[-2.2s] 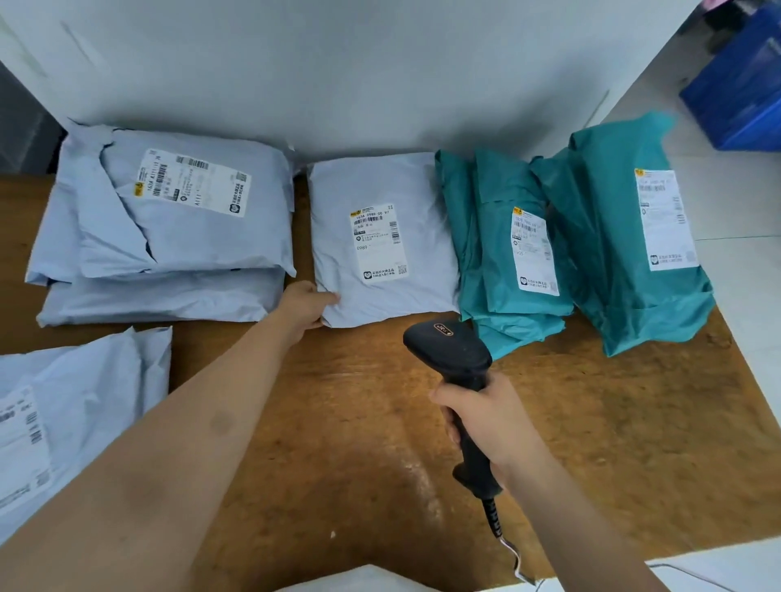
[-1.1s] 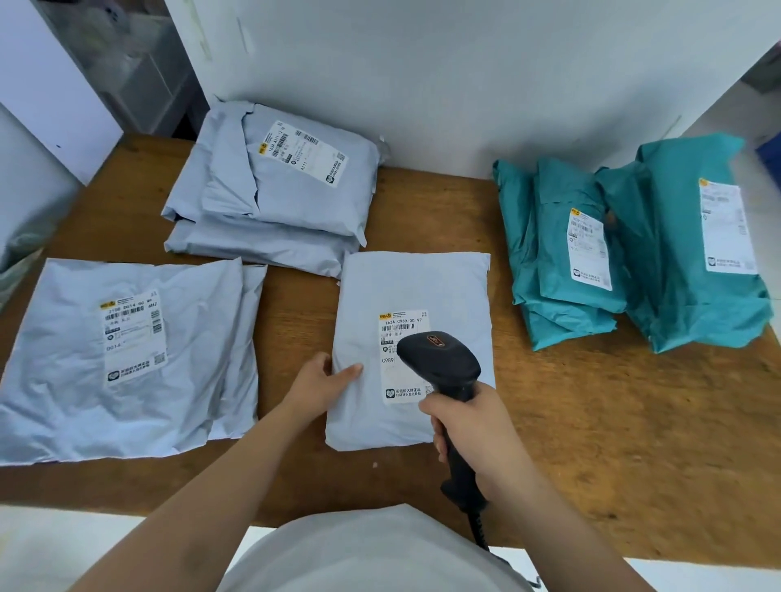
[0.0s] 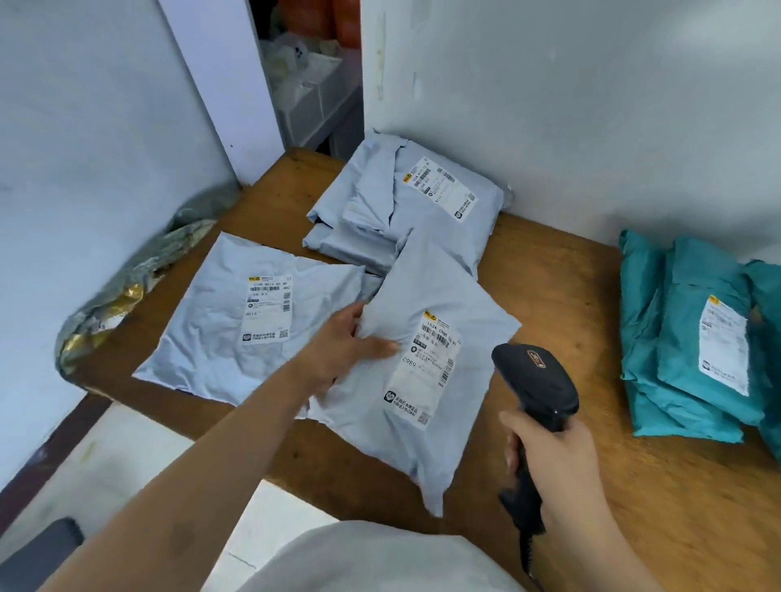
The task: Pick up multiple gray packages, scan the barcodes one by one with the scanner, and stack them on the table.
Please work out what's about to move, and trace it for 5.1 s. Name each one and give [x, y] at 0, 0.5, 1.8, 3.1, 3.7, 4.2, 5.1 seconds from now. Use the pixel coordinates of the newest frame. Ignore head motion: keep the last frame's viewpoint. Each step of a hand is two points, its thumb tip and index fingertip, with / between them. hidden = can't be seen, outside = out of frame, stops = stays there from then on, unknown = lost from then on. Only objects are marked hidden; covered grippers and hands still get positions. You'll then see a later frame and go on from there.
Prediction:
black barcode scanner: [537, 409] [479, 392] [644, 397] [544, 453] [537, 437] [561, 419] [560, 332]
gray mailer package: [415, 366] [265, 333] [212, 309] stops
gray mailer with wrinkled flap: [433, 198] [433, 198] [432, 199] [481, 412] [408, 362] [400, 352] [389, 340]
flat gray mailer with black-marked label: [342, 207] [342, 207] [342, 207] [342, 207] [342, 207] [342, 207] [427, 206]
left hand: [399, 355]/[390, 325] [199, 321]/[183, 324] [451, 226]/[436, 228] [454, 401]/[429, 390] [382, 336]/[373, 326] [367, 309]/[350, 312] [406, 214]/[396, 211]
right hand: [503, 418]/[516, 453] [447, 402]/[464, 437] [601, 402]/[611, 415] [509, 455]/[514, 469] [495, 438]/[509, 467] [517, 420]/[538, 454] [525, 333]/[545, 353]

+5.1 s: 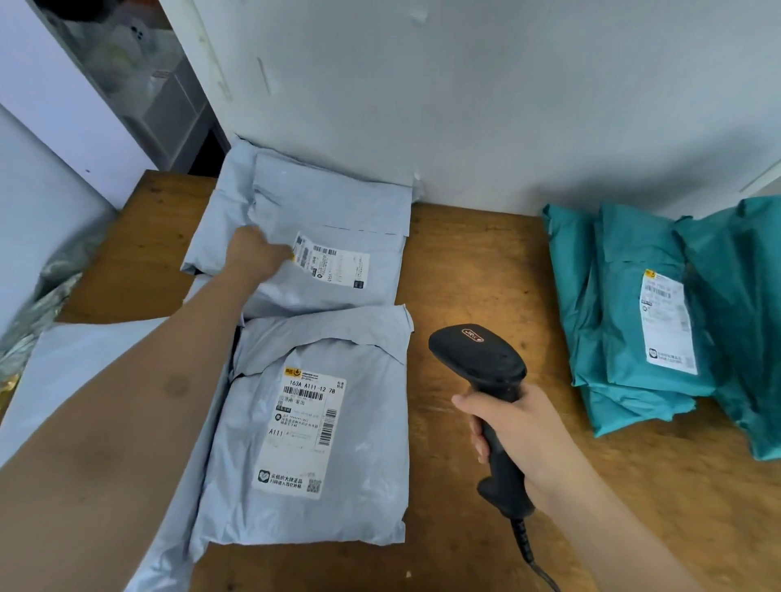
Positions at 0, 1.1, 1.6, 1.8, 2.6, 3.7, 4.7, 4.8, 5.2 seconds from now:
black barcode scanner: [491, 391] outside [531, 585] [529, 581] [569, 585] [520, 430] [695, 483] outside outside
flat gray mailer with black-marked label: [311, 238] [505, 543] [505, 543] [505, 543] [438, 508] [328, 456] stops
glossy gray mailer package: [314, 344] [314, 344] [314, 344] [314, 344] [314, 344] [300, 233] [492, 264] [517, 366] [533, 512]
left hand: [291, 249]/[275, 251] [438, 472]/[437, 453] [394, 496]/[369, 475] [397, 491]/[378, 481] [390, 422]/[380, 429] [259, 252]/[243, 244] [378, 220]/[388, 215] [435, 300]/[445, 290] [478, 452]/[453, 405]
right hand: [452, 397]/[477, 427] outside [490, 588]/outside [489, 586]/[485, 582] [519, 578]/outside [474, 436]/[498, 460] [617, 466]/[653, 505] [702, 522]/[740, 559] outside

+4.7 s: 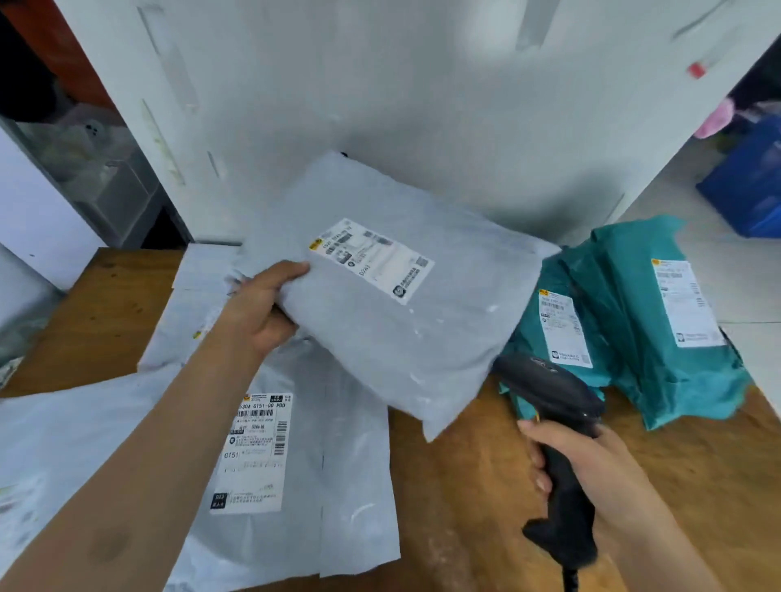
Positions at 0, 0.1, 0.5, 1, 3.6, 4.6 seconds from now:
black barcode scanner: [561, 430] [631, 464] [622, 573] [554, 549] [441, 419] [592, 528]
glossy gray mailer package: [397, 287] [429, 367] [477, 506] [461, 498] outside outside
thin gray mailer with wide flap: [195, 305] [195, 305] [195, 305] [195, 305] [250, 286] [440, 289]
left hand: [310, 265]/[317, 260] [364, 325]/[371, 316] [423, 459]/[398, 422] [391, 451]/[390, 401] [175, 321]/[185, 325] [386, 222]/[389, 194]
right hand: [511, 431]/[537, 454] [572, 460]/[599, 482] [567, 576]/[585, 590] [509, 553]/[519, 564] [408, 434]/[426, 447] [529, 513]/[560, 534]

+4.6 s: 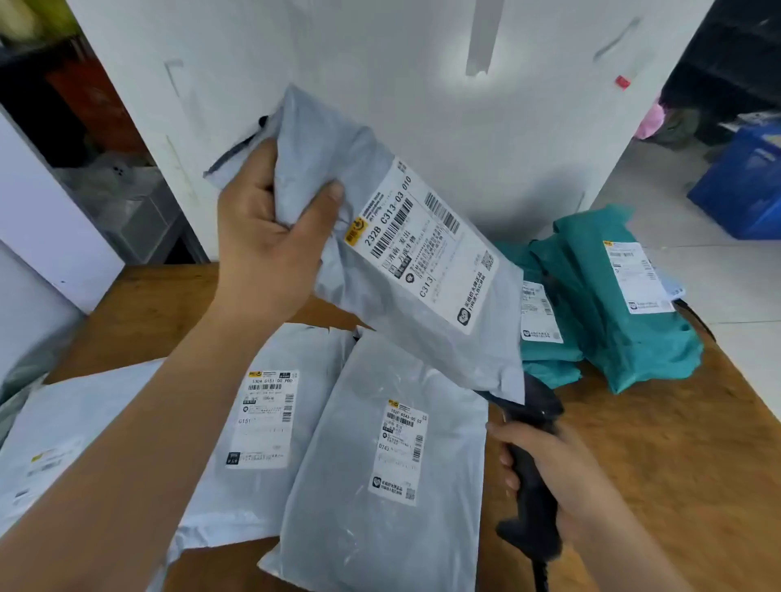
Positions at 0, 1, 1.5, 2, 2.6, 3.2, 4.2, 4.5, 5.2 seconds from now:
black barcode scanner: [531, 439] [490, 536] [459, 511] [459, 510] [480, 498] [536, 466] [525, 459] stops
flat gray mailer with black-marked label: [262, 427] [262, 427] [262, 427] [262, 427] [262, 427] [262, 427] [262, 427] [262, 427] [229, 515]
glossy gray mailer package: [390, 464] [390, 464] [390, 464] [390, 464] [390, 464] [390, 464] [390, 464] [390, 464] [278, 392]
thin gray mailer with wide flap: [390, 244] [429, 470] [425, 465] [426, 466] [423, 466] [402, 476] [256, 415] [283, 422] [300, 405]
left hand: [333, 180]/[325, 151] [371, 448]/[377, 448] [381, 414]/[386, 412] [379, 414]/[386, 411] [373, 411]/[368, 411] [361, 431]/[337, 434] [151, 408]/[118, 396] [220, 423]/[167, 413] [259, 396]/[242, 384]
right hand: [482, 434]/[505, 446] [466, 564]/[494, 572] [438, 528]/[453, 536] [435, 528]/[450, 534] [451, 514]/[468, 524] [517, 488]/[542, 488] [326, 412]/[344, 415] [318, 404]/[340, 406] [315, 401]/[329, 406]

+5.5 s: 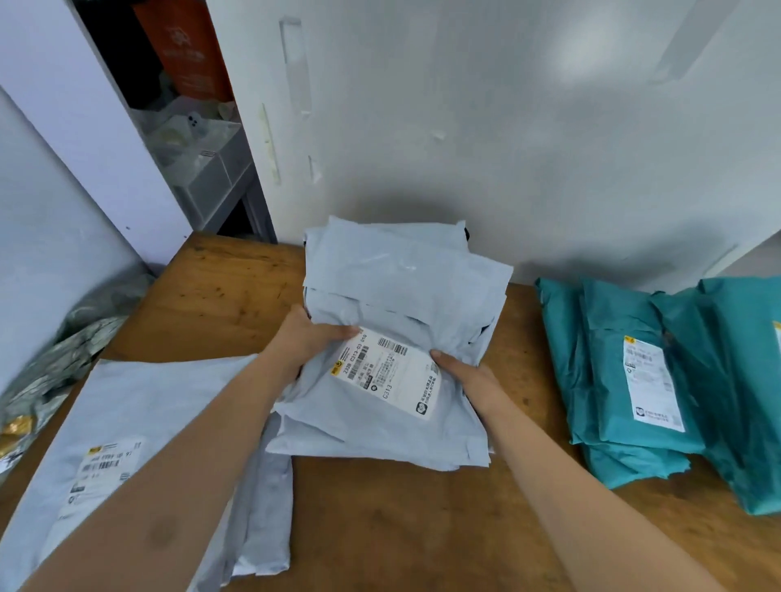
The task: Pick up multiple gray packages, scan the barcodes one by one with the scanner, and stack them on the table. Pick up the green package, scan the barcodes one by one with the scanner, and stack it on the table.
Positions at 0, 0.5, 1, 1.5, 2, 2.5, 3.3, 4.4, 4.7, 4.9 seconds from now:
black barcode scanner: [625, 573] [625, 573] [625, 573] [625, 573] [625, 573] [625, 573] [625, 573] outside outside outside
flat gray mailer with black-marked label: [336, 442] [328, 430] [365, 464] stops
glossy gray mailer package: [390, 342] [393, 348] [357, 414] stops
thin gray mailer with wide flap: [390, 342] [388, 347] [370, 344] stops
green mailer package: [638, 369] [638, 369] [638, 369] [643, 376] [613, 401] [578, 485] [580, 438] outside stops
green mailer package: [632, 460] [632, 460] [632, 460] [621, 455] [601, 500] outside [586, 482] stops
green mailer package: [561, 354] [561, 354] [561, 354] [560, 337] [517, 354] [488, 398] [506, 343] stops
left hand: [366, 327]/[336, 314] [346, 327]/[325, 277] [578, 376]/[549, 356] [663, 400]/[595, 392] [607, 442]/[590, 419] [585, 546]/[547, 485] [590, 456]/[512, 425] outside outside outside
right hand: [431, 354]/[438, 352] [409, 354]/[453, 330] [643, 440]/[645, 450] [690, 414]/[689, 425] [639, 456]/[644, 462] [599, 519]/[566, 492] [624, 481]/[642, 477] outside outside outside

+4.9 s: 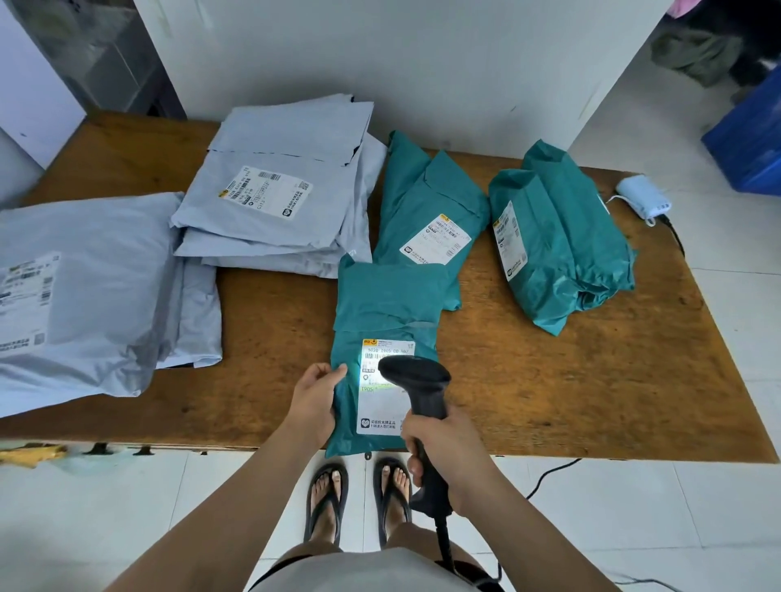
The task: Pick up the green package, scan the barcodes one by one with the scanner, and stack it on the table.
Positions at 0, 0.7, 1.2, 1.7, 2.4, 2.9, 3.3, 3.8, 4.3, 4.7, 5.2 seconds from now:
black barcode scanner: [425, 406] [421, 406] [420, 408] [426, 420] [421, 402] [458, 360] [517, 345] [517, 355] [512, 363] [514, 358] [527, 334]
green mailer package: [386, 356] [384, 358] [384, 359] [383, 359] [309, 369] [297, 355] stops
green mailer package: [437, 222] [437, 222] [437, 222] [437, 222] [437, 222] [437, 222] [448, 221] [449, 295] [450, 299] [449, 300] [436, 291]
green mailer package: [403, 177] [403, 177] [403, 177] [403, 177] [403, 177] [403, 177] [403, 177] [394, 251] [408, 234] stops
left hand: [346, 369]/[337, 376] [345, 372]/[338, 378] [345, 374]/[336, 382] [345, 375]/[336, 383] [260, 374]/[254, 380] [370, 301]/[362, 291] [412, 260]/[381, 253] [411, 367]/[391, 381] [409, 336]/[388, 343] [407, 339]/[388, 349] [397, 312]/[409, 310]
right hand: [406, 440]/[409, 431] [400, 436]/[398, 426] [399, 441]/[401, 430] [405, 455]/[409, 445] [401, 436]/[406, 421] [431, 387]/[441, 386] [488, 365]/[501, 363] [485, 363]/[492, 362] [481, 379]/[485, 371] [483, 370]/[486, 366] [489, 341]/[500, 351]

